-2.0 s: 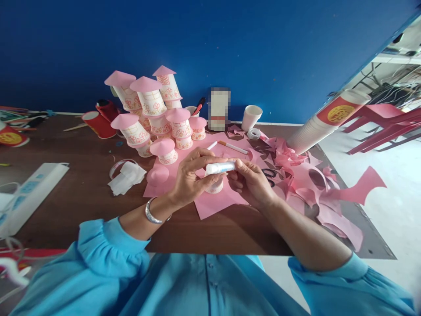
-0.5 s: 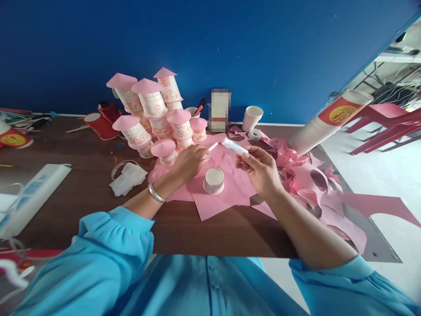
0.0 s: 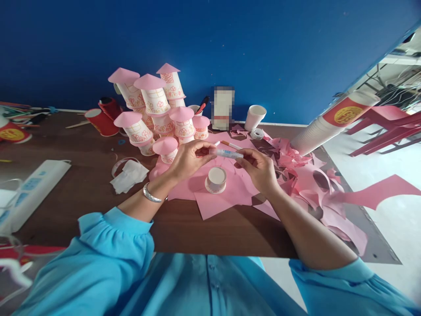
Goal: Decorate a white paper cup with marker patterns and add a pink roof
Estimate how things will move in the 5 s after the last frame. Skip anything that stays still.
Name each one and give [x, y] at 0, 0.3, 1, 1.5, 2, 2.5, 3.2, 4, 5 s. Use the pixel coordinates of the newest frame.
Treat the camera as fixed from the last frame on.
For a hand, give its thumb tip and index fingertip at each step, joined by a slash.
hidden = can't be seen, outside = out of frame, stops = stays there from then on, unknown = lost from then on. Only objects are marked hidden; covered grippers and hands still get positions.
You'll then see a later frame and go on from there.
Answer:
white glue tube: [228, 154] [227, 159] [238, 150] stops
pink paper cone roof: [157, 173] [157, 173] [161, 175] [163, 176] [161, 174] [225, 162] [224, 163] [222, 173] [221, 175]
left hand: [220, 156]/[216, 150] [221, 161]/[218, 156] [167, 170]/[171, 163] [166, 180]/[168, 164] [163, 177]/[164, 171] [217, 165]/[222, 157] [215, 160]/[206, 167] [216, 176]/[202, 178] [213, 176]/[199, 180]
right hand: [234, 157]/[236, 154] [232, 161]/[232, 158] [244, 157]/[240, 150] [241, 160]/[237, 155] [243, 158]/[240, 155] [222, 174]/[223, 168] [233, 163]/[232, 174] [228, 171]/[232, 180] [227, 172]/[231, 182]

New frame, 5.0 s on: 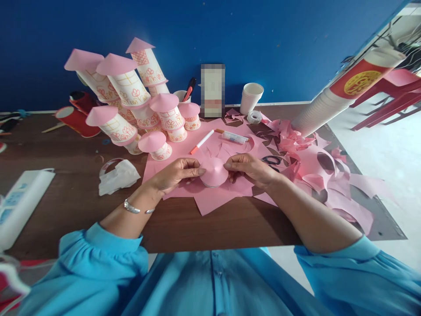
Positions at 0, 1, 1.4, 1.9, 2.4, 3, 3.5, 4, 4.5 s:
pink paper cone roof: [214, 171] [214, 171] [215, 170] [217, 172] [214, 167] [211, 161] [215, 166] stops
left hand: [208, 171]/[193, 176] [206, 184]/[207, 167] [217, 184]/[212, 169] [215, 184]/[211, 168] [217, 182]/[208, 163] [220, 176]/[201, 158] [197, 173]/[201, 160] [203, 153]/[197, 164] [210, 158]/[200, 168]
right hand: [222, 165]/[228, 174] [226, 167]/[221, 167] [225, 160]/[221, 145] [209, 180]/[210, 147] [219, 168]/[221, 138] [208, 178]/[210, 154] [214, 182]/[210, 162] [230, 157]/[219, 146] [208, 175]/[208, 147]

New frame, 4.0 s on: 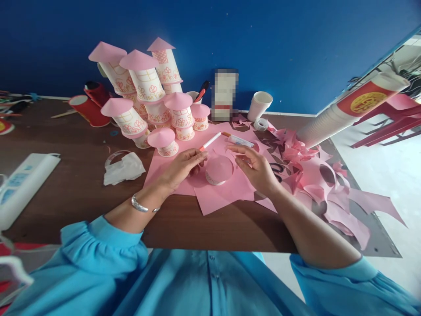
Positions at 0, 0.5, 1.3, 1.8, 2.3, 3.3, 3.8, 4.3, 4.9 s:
left hand: [211, 153]/[203, 163] [218, 159]/[205, 168] [218, 160]/[205, 169] [217, 160]/[205, 168] [217, 164]/[206, 170] [218, 172]/[199, 174] [215, 171]/[203, 173] [229, 177]/[234, 141] [235, 181]/[243, 157]
right hand: [237, 160]/[226, 148] [214, 175]/[217, 147] [214, 174]/[213, 151] [214, 173]/[212, 153] [214, 173]/[212, 154] [212, 173]/[212, 151] [212, 175]/[213, 149] [257, 148]/[266, 125] [251, 149]/[259, 131]

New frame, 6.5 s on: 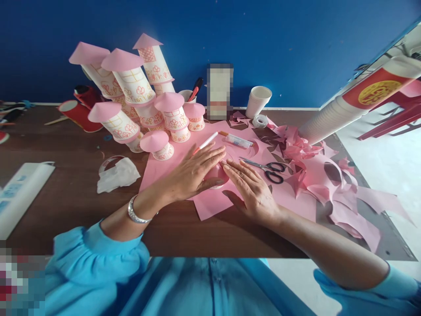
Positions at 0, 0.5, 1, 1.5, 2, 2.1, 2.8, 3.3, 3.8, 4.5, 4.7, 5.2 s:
left hand: [225, 183]/[229, 153] [211, 182]/[217, 151] [200, 164]/[199, 155] [210, 164]/[201, 172] [213, 167]/[200, 174] [212, 166]/[199, 175] [211, 167]/[201, 175] [214, 166]/[201, 174] [211, 165]/[200, 173] [215, 196]/[212, 157] [213, 191]/[214, 158] [207, 167]/[201, 156]
right hand: [224, 190]/[225, 165] [220, 183]/[218, 155] [208, 180]/[207, 149] [210, 177]/[210, 148] [210, 178]/[210, 149] [210, 179]/[210, 151] [211, 179]/[213, 148] [215, 175]/[216, 149] [214, 182]/[216, 148] [217, 199]/[233, 159] [219, 194]/[233, 157] [217, 180]/[228, 146]

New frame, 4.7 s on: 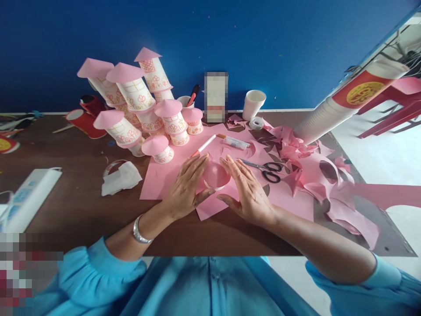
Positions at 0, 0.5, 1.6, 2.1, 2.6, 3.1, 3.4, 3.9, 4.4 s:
left hand: [212, 191]/[212, 159] [205, 168]/[200, 158] [215, 179]/[213, 162] [216, 181]/[216, 162] [210, 174]/[207, 156] [201, 166]/[198, 162] [202, 168]/[199, 167] [197, 175]/[203, 165] [196, 182]/[206, 163]
right hand: [217, 194]/[229, 157] [215, 180]/[224, 147] [219, 177]/[225, 145] [218, 179]/[223, 147] [219, 179]/[225, 147] [207, 186]/[203, 149] [206, 180]/[197, 149] [214, 179]/[208, 145] [224, 169]/[222, 139]

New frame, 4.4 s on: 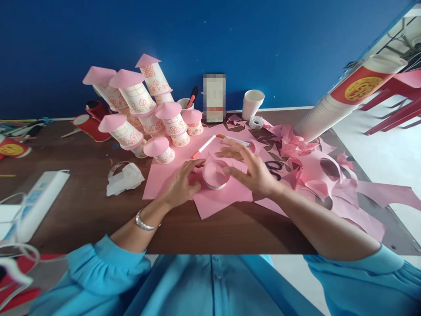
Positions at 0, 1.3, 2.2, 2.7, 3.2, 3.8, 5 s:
short white paper cup: [215, 186] [191, 165] [194, 164] [161, 148] [152, 144] stops
pink paper cone roof: [216, 173] [188, 151] [191, 151] [150, 133] [142, 129] stops
left hand: [197, 182]/[206, 163] [199, 164]/[188, 155] [198, 167]/[187, 157] [169, 152]/[155, 146] [157, 146]/[145, 145] [156, 149]/[142, 141] [220, 169]/[222, 167]
right hand: [223, 168]/[221, 139] [196, 167]/[197, 147] [196, 168]/[199, 149] [201, 168]/[198, 151] [202, 169]/[196, 160] [203, 169]/[197, 160] [263, 112]/[255, 110]

